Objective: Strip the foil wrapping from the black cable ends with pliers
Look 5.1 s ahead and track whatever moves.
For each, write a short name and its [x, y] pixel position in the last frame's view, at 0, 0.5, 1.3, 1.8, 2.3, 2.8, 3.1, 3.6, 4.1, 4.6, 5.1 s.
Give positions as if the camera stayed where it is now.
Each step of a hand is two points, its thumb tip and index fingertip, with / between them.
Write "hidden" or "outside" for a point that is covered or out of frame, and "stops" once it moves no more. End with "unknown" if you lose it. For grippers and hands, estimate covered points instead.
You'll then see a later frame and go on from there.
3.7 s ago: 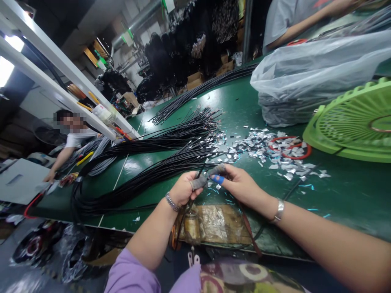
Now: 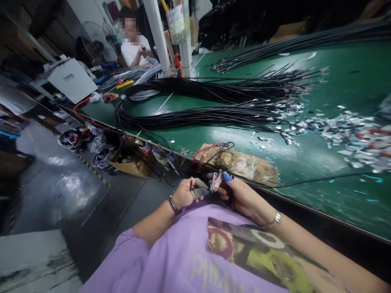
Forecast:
small pliers: [225, 180] [225, 181] [268, 181] [281, 124] [306, 124] [283, 128] [282, 128] [279, 124] [278, 126] [281, 126] [292, 127]
black cable: [195, 189] [199, 189] [197, 189] [225, 132] [263, 126] [260, 118] [258, 121] [261, 121] [264, 121] [262, 124] [260, 122]
left hand: [211, 191]/[204, 192] [214, 191]/[205, 194] [208, 177]/[210, 189] [245, 130]/[234, 143] [269, 135]/[261, 136] [271, 120]/[256, 125] [253, 125]/[252, 128] [248, 129]/[254, 128] [249, 128]/[258, 127] [250, 129]/[253, 130] [258, 127]/[253, 132]
right hand: [220, 171]/[221, 186] [220, 170]/[219, 185] [255, 178]/[246, 190] [263, 125]/[264, 124] [282, 120]/[279, 127] [275, 122]/[262, 127] [276, 125]/[258, 128] [281, 119]/[268, 135] [277, 122]/[269, 136] [273, 125]/[272, 136] [276, 125]/[273, 127]

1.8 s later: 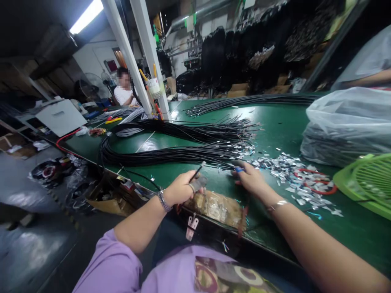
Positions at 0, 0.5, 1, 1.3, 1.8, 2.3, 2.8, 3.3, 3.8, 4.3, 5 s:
small pliers: [238, 168] [251, 172] [239, 173] [238, 173] [234, 171] [234, 172] [236, 172] [245, 173] stops
black cable: [193, 177] [225, 170] [222, 163] [220, 165] [223, 166] [224, 167] [224, 168] [222, 166] [224, 173] [224, 169] [222, 169]
left hand: [207, 178]/[203, 187] [231, 178]/[226, 178] [229, 166]/[221, 169] [218, 168]/[218, 170] [214, 172]/[220, 171] [215, 172]/[222, 171] [216, 171]/[220, 172] [222, 170]/[220, 173] [228, 176]/[226, 179] [231, 173]/[224, 175] [228, 172]/[220, 174]
right hand: [226, 168]/[227, 167] [234, 169]/[235, 172] [232, 169]/[225, 170] [232, 171]/[222, 171] [233, 168]/[230, 179] [231, 169]/[230, 180] [230, 171]/[233, 180] [232, 172]/[232, 171] [234, 172]/[240, 178] [233, 172]/[236, 165] [237, 176]/[230, 165]

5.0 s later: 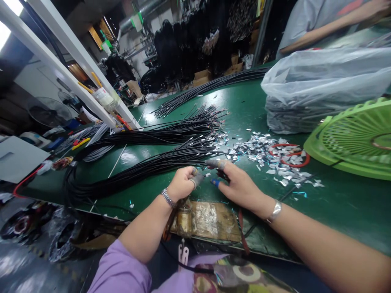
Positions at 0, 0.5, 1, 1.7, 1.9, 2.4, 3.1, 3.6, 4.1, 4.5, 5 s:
black cable: [199, 175] [203, 186] [200, 172] [203, 177] [203, 176] [204, 174] [202, 179] [204, 174] [204, 175] [204, 176] [211, 188]
left hand: [206, 178]/[199, 180] [209, 190]/[205, 193] [206, 176]/[201, 179] [194, 185]/[200, 183] [194, 185]/[200, 183] [207, 177]/[204, 182] [209, 181]/[201, 191] [193, 183]/[201, 177] [193, 184]/[200, 181] [193, 183]/[199, 181] [197, 190]/[206, 187]
right hand: [216, 179]/[205, 168] [213, 177]/[213, 175] [214, 175]/[209, 172] [206, 178]/[213, 180] [206, 178]/[212, 178] [208, 174]/[212, 175] [207, 177]/[210, 177] [205, 175]/[211, 180] [206, 174]/[211, 179] [208, 175]/[211, 181] [213, 183]/[223, 189]

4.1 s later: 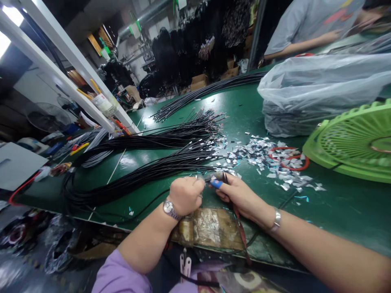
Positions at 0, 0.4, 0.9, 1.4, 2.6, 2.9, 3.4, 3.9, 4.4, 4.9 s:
small pliers: [224, 178] [226, 178] [227, 181] [225, 182] [231, 173] [226, 178] [229, 186] [224, 179] [225, 176] [224, 182]
black cable: [205, 181] [204, 181] [213, 194] [206, 186] [204, 189] [204, 187] [205, 187] [207, 188] [201, 181] [203, 179]
left hand: [194, 190]/[200, 186] [194, 189]/[200, 187] [198, 196]/[207, 193] [196, 190]/[198, 193] [194, 195]/[201, 191] [194, 193]/[200, 191] [194, 193]/[199, 191] [196, 195]/[202, 192] [206, 180]/[204, 191] [205, 183]/[204, 182]
right hand: [207, 180]/[211, 185] [209, 181]/[212, 187] [214, 189]/[224, 195] [211, 184]/[212, 183] [214, 179]/[218, 174] [214, 185]/[214, 176] [217, 189]/[214, 181] [212, 186]/[214, 181] [214, 180]/[210, 174] [214, 183]/[217, 190]

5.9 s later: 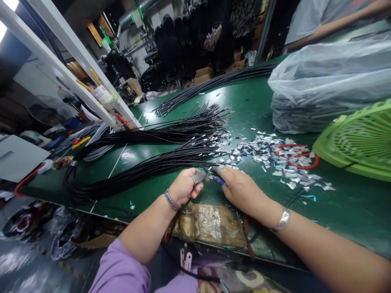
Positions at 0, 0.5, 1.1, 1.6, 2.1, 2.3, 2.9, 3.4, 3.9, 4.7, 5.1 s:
small pliers: [216, 174] [216, 174] [216, 175] [218, 175] [220, 181] [220, 183] [213, 174] [216, 175] [216, 175] [219, 177] [219, 178]
left hand: [210, 170]/[204, 181] [209, 171]/[204, 180] [214, 175]/[204, 181] [205, 175]/[200, 177] [202, 181]/[200, 182] [205, 176]/[200, 179] [207, 176]/[200, 180] [200, 176]/[198, 179] [201, 180]/[200, 181] [204, 181]/[202, 184] [204, 181]/[202, 185]
right hand: [224, 179]/[210, 172] [220, 178]/[211, 174] [224, 180]/[215, 182] [218, 179]/[212, 175] [214, 184]/[215, 189] [214, 184]/[213, 184] [219, 179]/[208, 172] [219, 178]/[210, 173] [221, 179]/[211, 179] [225, 178]/[218, 177] [225, 180]/[216, 177]

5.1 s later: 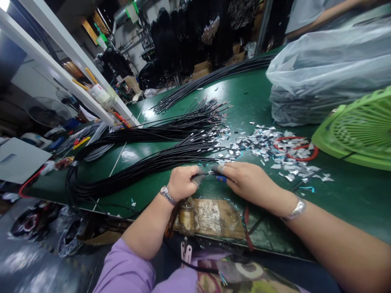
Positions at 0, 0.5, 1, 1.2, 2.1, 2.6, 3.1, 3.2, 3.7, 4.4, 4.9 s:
small pliers: [218, 173] [218, 172] [225, 167] [224, 170] [215, 173] [216, 174] [216, 174] [215, 174] [221, 170] [221, 174] [228, 162]
black cable: [202, 174] [202, 173] [202, 170] [205, 175] [198, 168] [199, 169] [198, 169] [197, 169] [198, 173] [200, 176] [210, 178]
left hand: [203, 176]/[201, 181] [202, 176]/[200, 180] [204, 174]/[202, 176] [208, 179]/[204, 181] [204, 168]/[200, 172] [196, 175]/[199, 172] [202, 172]/[201, 174] [205, 170]/[200, 175] [210, 172]/[202, 180] [212, 176]/[203, 180] [202, 186]/[205, 186]
right hand: [224, 174]/[215, 172] [224, 173]/[215, 171] [215, 169]/[215, 170] [212, 174]/[216, 176] [211, 175]/[208, 179] [208, 174]/[213, 185] [207, 174]/[215, 185] [207, 175]/[214, 185] [215, 174]/[213, 172] [219, 179]/[212, 173] [214, 171]/[219, 164]

